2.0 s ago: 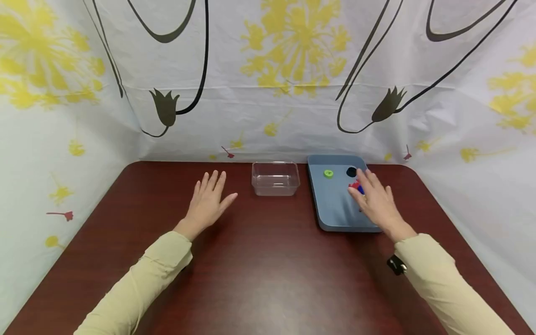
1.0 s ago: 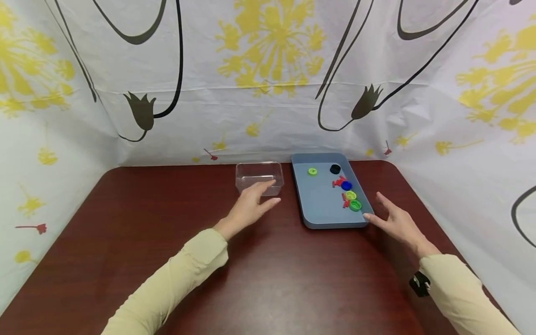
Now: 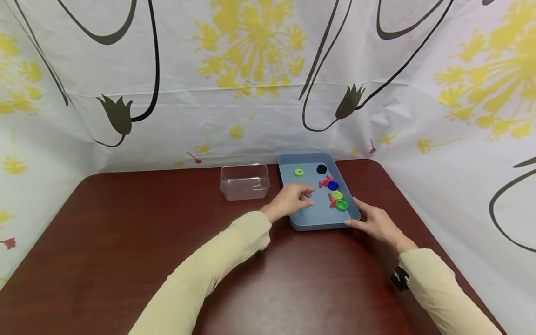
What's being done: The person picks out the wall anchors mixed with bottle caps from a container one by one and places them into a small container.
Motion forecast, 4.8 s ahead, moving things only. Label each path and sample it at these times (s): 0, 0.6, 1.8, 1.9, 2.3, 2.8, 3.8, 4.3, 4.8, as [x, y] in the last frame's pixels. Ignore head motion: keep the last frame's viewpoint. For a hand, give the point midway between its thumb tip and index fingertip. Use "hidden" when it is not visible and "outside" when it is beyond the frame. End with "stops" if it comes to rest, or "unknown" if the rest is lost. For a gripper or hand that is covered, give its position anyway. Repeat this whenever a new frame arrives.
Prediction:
red wall anchor: [331, 205] [331, 205] [331, 205] [331, 205] [331, 205] [331, 204] [323, 190] [281, 170] [257, 174]
left hand: [319, 196] [333, 202] [338, 205] [338, 205] [338, 205] [338, 206] [328, 191] [287, 170] [261, 173]

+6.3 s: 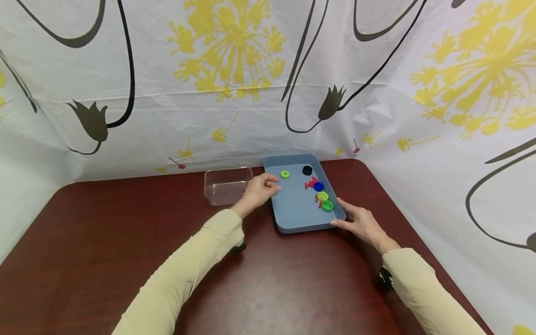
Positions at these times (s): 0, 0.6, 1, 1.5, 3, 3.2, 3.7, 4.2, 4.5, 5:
left hand: [285, 185] [315, 197] [323, 203] stops

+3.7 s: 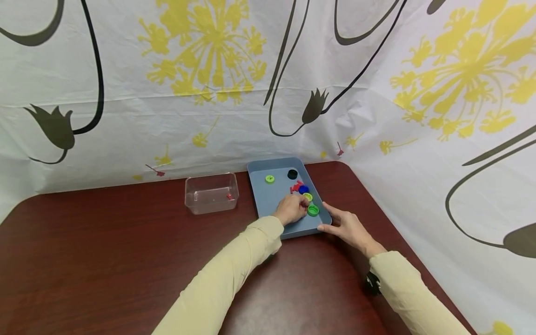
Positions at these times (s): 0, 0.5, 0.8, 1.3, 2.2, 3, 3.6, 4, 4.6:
red wall anchor: [305, 209] [304, 209] [301, 208] [302, 207] [249, 183] [216, 184] [210, 195] [206, 202] [206, 202]
left hand: [312, 208] [311, 210] [310, 211] [309, 208] [256, 184] [221, 184] [238, 184] [279, 191] [302, 199]

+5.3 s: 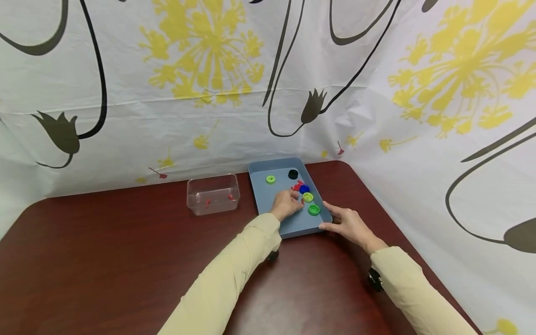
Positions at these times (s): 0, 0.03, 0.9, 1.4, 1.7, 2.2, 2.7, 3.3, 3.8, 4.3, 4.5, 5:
red wall anchor: [302, 203] [302, 203] [302, 203] [302, 202] [301, 202] [295, 202] [293, 196] [248, 182] [211, 182] [211, 189] [210, 192] [207, 199]
left hand: [306, 201] [306, 201] [309, 202] [308, 206] [304, 207] [303, 207] [300, 199] [255, 184] [218, 183] [217, 188] [216, 189] [247, 186]

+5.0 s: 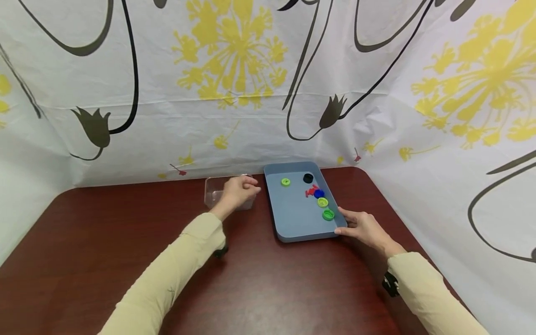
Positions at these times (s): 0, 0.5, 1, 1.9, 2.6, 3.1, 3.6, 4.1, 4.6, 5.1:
red wall anchor: [307, 194] [307, 194] [307, 194] [307, 194] [307, 194] [307, 192] [307, 191] [307, 190] [306, 189] [279, 177]
left hand: [263, 186] [302, 190] [308, 192] [313, 188] [313, 195] [312, 196] [308, 195] [308, 195] [312, 191] [284, 179]

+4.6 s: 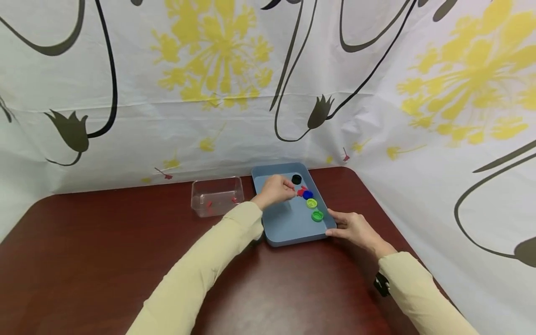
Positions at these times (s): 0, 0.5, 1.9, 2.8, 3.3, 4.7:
red wall anchor: [295, 191] [267, 179] [211, 195] hidden hidden hidden
left hand: [301, 193] [272, 181] [219, 195] [285, 179] [297, 188] [304, 193]

